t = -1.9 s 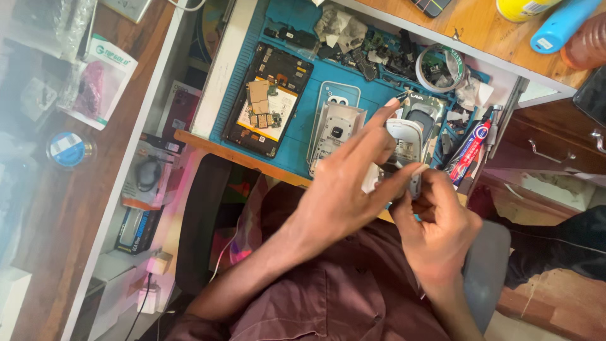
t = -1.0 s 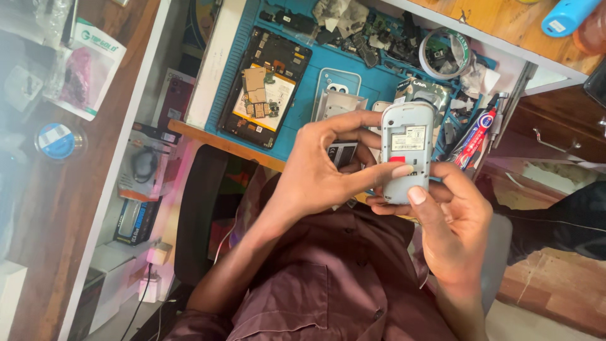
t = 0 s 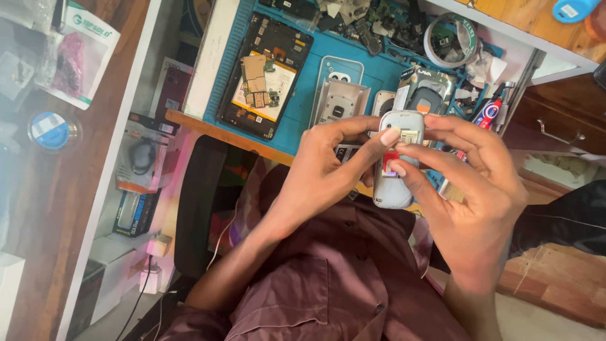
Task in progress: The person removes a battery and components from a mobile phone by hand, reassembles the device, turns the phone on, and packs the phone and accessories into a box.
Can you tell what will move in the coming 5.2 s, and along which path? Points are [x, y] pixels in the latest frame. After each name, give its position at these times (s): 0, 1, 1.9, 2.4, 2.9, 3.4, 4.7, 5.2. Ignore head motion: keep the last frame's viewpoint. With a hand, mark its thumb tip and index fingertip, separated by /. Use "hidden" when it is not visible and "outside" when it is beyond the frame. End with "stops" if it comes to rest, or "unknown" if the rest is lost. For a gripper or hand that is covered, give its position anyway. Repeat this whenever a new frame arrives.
small grey-blue feature phone: [398, 159] [382, 156] [390, 151] [401, 140] [395, 136] [392, 128] hidden hidden
white Lava feature phone: [339, 106] [339, 106] [339, 106] [339, 106] [339, 106] [339, 106] [345, 125] [345, 118]
red SIM card: [390, 162] [390, 140] [400, 154] hidden hidden hidden hidden hidden
black battery with white border and green label: [347, 153] [339, 149] [345, 150] [350, 141] [340, 127] [384, 113] hidden hidden
left hand: [395, 136]/[401, 130] [381, 129]/[382, 127] [385, 133]/[385, 127] [390, 118]/[397, 119] [367, 135]/[362, 51] [404, 151]/[390, 62] [349, 150]/[341, 93] [354, 137]/[346, 96]
right hand: [398, 165]/[411, 145] [399, 148]/[401, 136] [398, 160]/[411, 146] [436, 163]/[417, 153] [413, 165]/[407, 155] [404, 162]/[399, 150] unknown

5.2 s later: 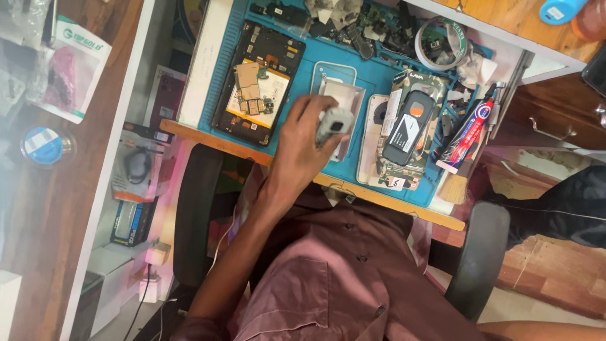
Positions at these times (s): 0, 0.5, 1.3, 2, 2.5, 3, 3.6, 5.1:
white Lava feature phone: [333, 125] [330, 145] [359, 158] [364, 159] [361, 155] [362, 160] stops
red SIM card: hidden hidden [453, 163] [458, 157] [446, 147] [459, 148] [458, 147] [416, 148]
left hand: [344, 143]/[334, 103] [323, 119]/[323, 101] [360, 127]/[366, 69] [368, 129]/[399, 146] [367, 129]/[397, 154] [334, 118]/[392, 123] [352, 115]/[402, 134] [395, 160]/[396, 150]

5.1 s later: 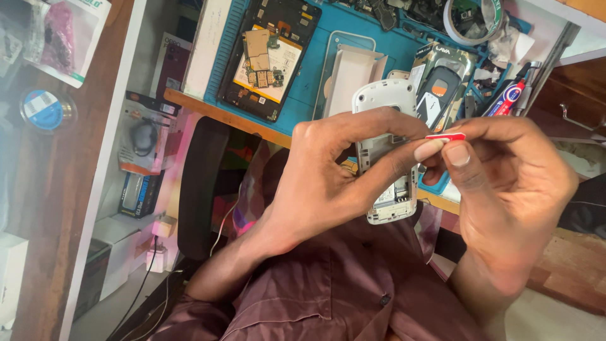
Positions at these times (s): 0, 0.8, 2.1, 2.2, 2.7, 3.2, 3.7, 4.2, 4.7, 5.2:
white Lava feature phone: [387, 152] [376, 147] [389, 164] [393, 164] [389, 169] [388, 168] [385, 166] stops
red SIM card: [446, 137] [438, 146] [458, 153] [436, 156] [409, 170] [401, 168] [398, 165] [399, 166] [397, 166] [424, 146]
left hand: [421, 150]/[423, 138] [407, 147]/[413, 136] [383, 124]/[369, 44] [390, 120]/[384, 48] [398, 117]/[399, 56] [393, 119]/[400, 59] [394, 116]/[399, 60] [395, 122]/[405, 62] [392, 125]/[404, 71] [380, 118]/[396, 75]
right hand: [450, 142]/[455, 138] [442, 148]/[454, 143] [469, 154]/[475, 140] [444, 160]/[458, 140] [414, 170]/[430, 142] [407, 164]/[426, 142] [406, 160]/[426, 138] [404, 157]/[427, 136] [407, 161]/[421, 141] [440, 145]/[450, 124]

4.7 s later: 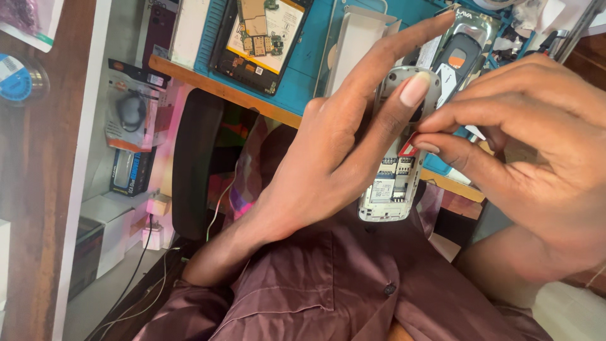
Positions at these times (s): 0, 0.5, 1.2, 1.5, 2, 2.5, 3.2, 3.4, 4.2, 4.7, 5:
white Lava feature phone: [399, 145] [401, 142] [417, 134] [415, 132] [416, 132] [419, 131] [414, 133] [413, 134] [409, 130] [409, 129] [408, 112]
red SIM card: [409, 145] [442, 121] [411, 147] [405, 146] [409, 152] [411, 140] [406, 142] [404, 142] [399, 137] [400, 134] [420, 128]
left hand: [407, 95]/[423, 28] [394, 85]/[413, 34] [389, 94]/[409, 28] [393, 96]/[414, 22] [391, 100]/[409, 39] [390, 104]/[411, 43] [389, 100]/[407, 44] [393, 100]/[407, 40] [402, 91]/[406, 29] [404, 96]/[417, 26] [409, 114]/[409, 19]
right hand: [421, 140]/[439, 115] [462, 119]/[475, 95] [447, 132]/[435, 117] [432, 138]/[428, 120] [431, 159]/[432, 128] [426, 137]/[437, 111] [422, 147]/[430, 116] [419, 150]/[424, 119] [409, 154]/[422, 117] [411, 151]/[430, 99] [417, 134]/[497, 29]

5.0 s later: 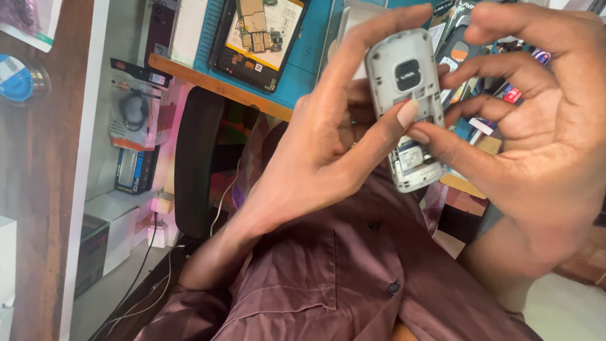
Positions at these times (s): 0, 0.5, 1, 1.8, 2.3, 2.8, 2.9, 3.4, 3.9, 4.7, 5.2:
white Lava feature phone: [408, 111] [473, 100] [494, 95] [491, 105] [485, 102] [481, 101] [483, 101] [481, 101] [478, 104] [479, 109] [469, 108]
red SIM card: [420, 126] [458, 114] [479, 118] [470, 129] [476, 120] [481, 110] [483, 109] [483, 107] [482, 108] [474, 121] [464, 121]
left hand: [408, 113]/[407, 16] [426, 109]/[381, 85] [453, 146]/[427, 66] [456, 158]/[422, 116] [448, 156]/[419, 109] [443, 157]/[413, 111] [445, 158]/[416, 111] [440, 159]/[406, 126] [436, 163]/[401, 131] [440, 164]/[409, 132] [446, 154]/[406, 125]
right hand: [418, 133]/[498, 24] [527, 106]/[523, 75] [509, 124]/[536, 40] [498, 112]/[516, 46] [474, 128]/[564, 30] [484, 119]/[556, 22] [483, 115]/[559, 18] [478, 112]/[551, 25] [479, 114]/[548, 25] [503, 98]/[530, 26] [489, 101]/[507, 30]

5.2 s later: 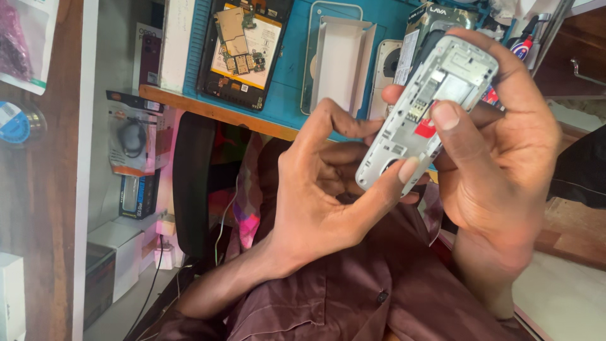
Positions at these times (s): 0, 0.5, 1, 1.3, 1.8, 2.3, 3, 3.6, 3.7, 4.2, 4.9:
white Lava feature phone: [427, 115] [417, 118] [423, 117] [418, 118] [415, 123] [415, 122] [399, 116] [306, 120] [301, 121] [336, 109] [342, 103]
red SIM card: [427, 127] [417, 124] [424, 122] [422, 122] [414, 130] [419, 124] [405, 122] [307, 134] [300, 134] [333, 126] [328, 149]
black and white Lava battery: hidden hidden hidden hidden hidden hidden hidden [426, 88] [418, 87] [441, 86] [432, 144]
left hand: [407, 162]/[368, 135] [410, 143]/[384, 109] [404, 131]/[393, 107] [408, 138]/[396, 111] [410, 146]/[395, 118] [412, 150]/[396, 115] [393, 144]/[379, 102] [270, 87]/[309, 60] [246, 83]/[303, 44] [275, 65]/[345, 31] [413, 170]/[406, 140]
right hand: [446, 108]/[460, 36] [434, 113]/[453, 50] [449, 104]/[460, 33] [440, 111]/[456, 38] [425, 115]/[448, 44] [442, 111]/[445, 44] [423, 117]/[439, 72] [384, 146]/[376, 120] [412, 113]/[431, 80] [431, 97]/[460, 82] [426, 157]/[446, 126]

